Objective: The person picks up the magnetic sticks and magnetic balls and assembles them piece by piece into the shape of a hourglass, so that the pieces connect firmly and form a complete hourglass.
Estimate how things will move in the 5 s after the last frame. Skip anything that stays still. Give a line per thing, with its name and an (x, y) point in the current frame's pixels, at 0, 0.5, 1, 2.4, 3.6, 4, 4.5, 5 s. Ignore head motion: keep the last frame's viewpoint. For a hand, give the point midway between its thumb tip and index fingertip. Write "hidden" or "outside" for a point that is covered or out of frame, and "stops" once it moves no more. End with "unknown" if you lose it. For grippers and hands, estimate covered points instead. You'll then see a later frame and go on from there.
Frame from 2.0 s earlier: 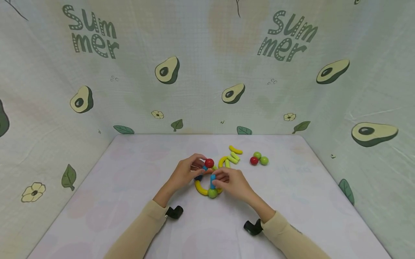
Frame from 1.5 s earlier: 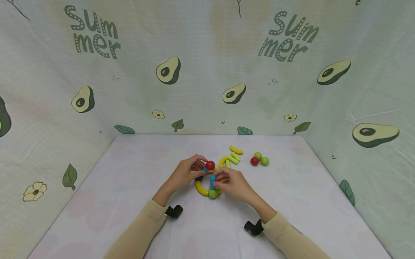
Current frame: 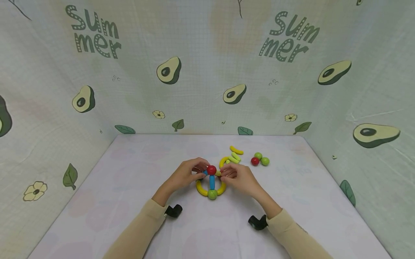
light green magnetic stick: (233, 160) (233, 160) (233, 160) (237, 163) (214, 157) (211, 160) stops
left hand: (208, 173) (208, 172) (211, 173) (212, 172) (210, 169) (210, 169) (208, 163) (208, 161)
right hand: (222, 177) (236, 166) (232, 163) (237, 164) (214, 158) (214, 161) stops

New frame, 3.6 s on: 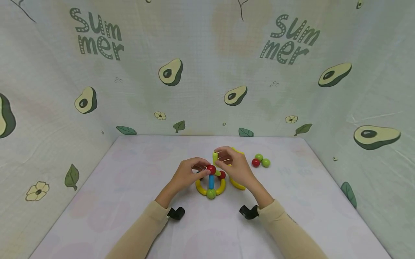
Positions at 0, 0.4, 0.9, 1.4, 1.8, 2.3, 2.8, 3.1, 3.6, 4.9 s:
green magnetic ball: (266, 163) (266, 163) (266, 163) (266, 163) (266, 163) (266, 163) (266, 163) (266, 163) (266, 157) (212, 152)
left hand: (211, 170) (211, 170) (209, 164) stops
right hand: (216, 159) (215, 162) (214, 161) (213, 161) (215, 161) (251, 159) (268, 162) (269, 165) (269, 159) (213, 153)

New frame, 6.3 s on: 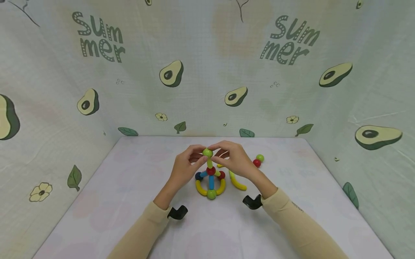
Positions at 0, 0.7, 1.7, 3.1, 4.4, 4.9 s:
green magnetic ball: (207, 153) (204, 154) (197, 156) stops
light green magnetic stick: (232, 174) (232, 174) (235, 172) (238, 170) (217, 159) (212, 162)
yellow curved magnetic stick: (238, 186) (238, 186) (233, 186) (229, 180) stops
left hand: (207, 155) (204, 155) (196, 158) stops
right hand: (211, 155) (235, 168) (233, 179) (236, 175) (217, 159) (212, 161)

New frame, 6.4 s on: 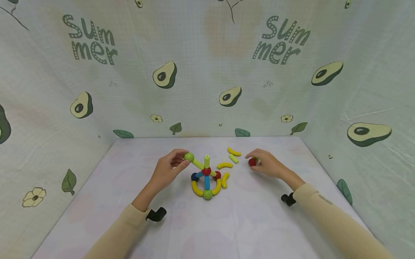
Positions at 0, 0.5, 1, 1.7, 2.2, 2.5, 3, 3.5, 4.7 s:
red magnetic ball: (252, 163) (251, 165) (248, 165) (223, 153) (212, 151) (207, 152) stops
right hand: (251, 165) (251, 169) (248, 167) (224, 156) (211, 155) (206, 156) (204, 156) (210, 154) (226, 186)

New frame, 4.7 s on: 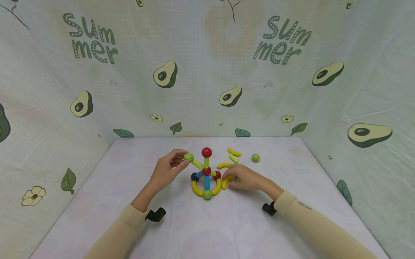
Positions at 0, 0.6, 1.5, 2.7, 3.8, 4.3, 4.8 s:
red magnetic ball: (206, 153) (206, 153) (206, 153) (206, 153) (215, 154) (215, 154) (217, 150)
yellow curved magnetic stick: (225, 181) (226, 184) (222, 149) (204, 137) (200, 147) stops
right hand: (226, 186) (227, 187) (222, 152) (203, 138) (200, 148) (200, 151) (205, 152)

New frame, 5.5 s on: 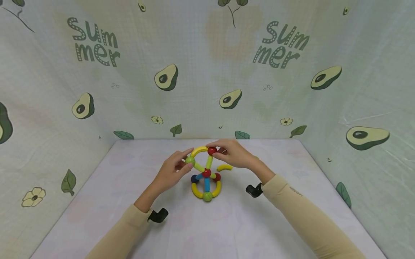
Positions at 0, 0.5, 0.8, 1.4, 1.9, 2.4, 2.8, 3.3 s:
right hand: (210, 153) (208, 151) (206, 151) (204, 151) (205, 152) (222, 153) (232, 158) (234, 162)

